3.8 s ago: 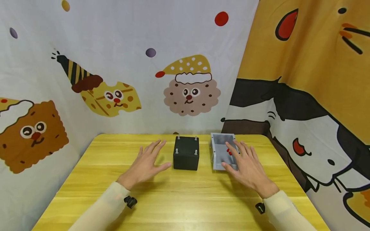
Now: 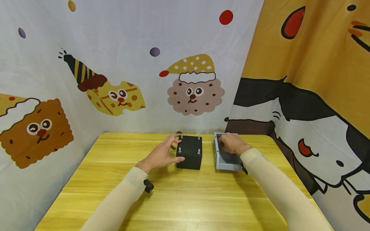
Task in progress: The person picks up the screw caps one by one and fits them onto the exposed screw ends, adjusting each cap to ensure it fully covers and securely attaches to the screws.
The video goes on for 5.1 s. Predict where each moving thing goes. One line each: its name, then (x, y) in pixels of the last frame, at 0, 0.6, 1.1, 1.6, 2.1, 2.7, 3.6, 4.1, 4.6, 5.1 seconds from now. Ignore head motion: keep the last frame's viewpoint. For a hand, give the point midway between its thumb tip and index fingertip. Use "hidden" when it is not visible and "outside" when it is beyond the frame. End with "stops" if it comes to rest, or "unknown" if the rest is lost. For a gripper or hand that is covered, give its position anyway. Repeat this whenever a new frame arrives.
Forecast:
small red screw cap: hidden hidden hidden hidden (220, 136) (213, 133) (198, 133) (193, 132) (188, 131) (184, 132)
right hand: (222, 148) (221, 147) (222, 145) (223, 144) (221, 139) (213, 135) (198, 135) (192, 135) (188, 134) (184, 134)

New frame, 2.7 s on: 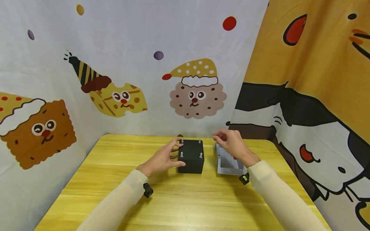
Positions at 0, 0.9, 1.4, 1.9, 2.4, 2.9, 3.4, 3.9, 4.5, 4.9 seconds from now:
small red screw cap: (214, 136) (199, 136) (194, 134) (190, 134) (186, 134) (184, 134) (181, 136) (181, 138) stops
right hand: (214, 138) (200, 138) (194, 137) (190, 136) (186, 136) (184, 136) stops

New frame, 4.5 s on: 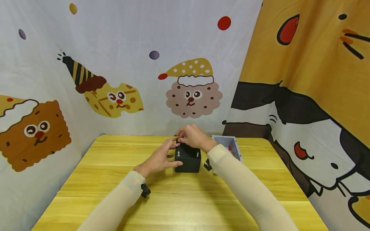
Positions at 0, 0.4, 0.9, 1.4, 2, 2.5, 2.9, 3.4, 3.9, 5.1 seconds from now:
right hand: (178, 139) (179, 138) (182, 139) (186, 139) (196, 141) (204, 142) (209, 141) (215, 141) (220, 142) (229, 148)

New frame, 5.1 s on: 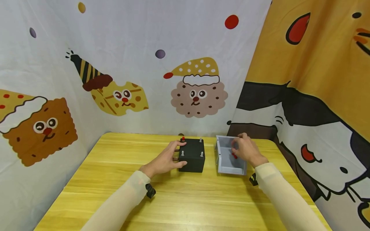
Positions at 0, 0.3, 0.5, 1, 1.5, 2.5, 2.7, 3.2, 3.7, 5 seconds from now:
small red screw cap: hidden hidden hidden (233, 152) (232, 151) (232, 146) (233, 145) (234, 140) (228, 139) (213, 140)
right hand: (234, 148) (234, 151) (235, 154) (235, 156) (233, 154) (233, 149) (233, 148) (236, 142) (230, 141) (213, 142)

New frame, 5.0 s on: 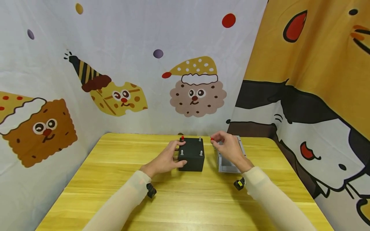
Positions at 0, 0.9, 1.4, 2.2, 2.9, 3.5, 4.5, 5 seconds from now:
small red screw cap: (212, 139) (205, 137) (203, 136) (202, 135) (201, 137) stops
right hand: (212, 141) (205, 139) (203, 137) (201, 136) stops

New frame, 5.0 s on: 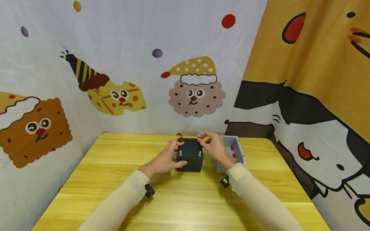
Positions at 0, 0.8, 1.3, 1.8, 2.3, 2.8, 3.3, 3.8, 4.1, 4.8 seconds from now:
right hand: (198, 138) (200, 139) (203, 140) (210, 141) (214, 142) (220, 143) (227, 144) (232, 147) (233, 149) (233, 155)

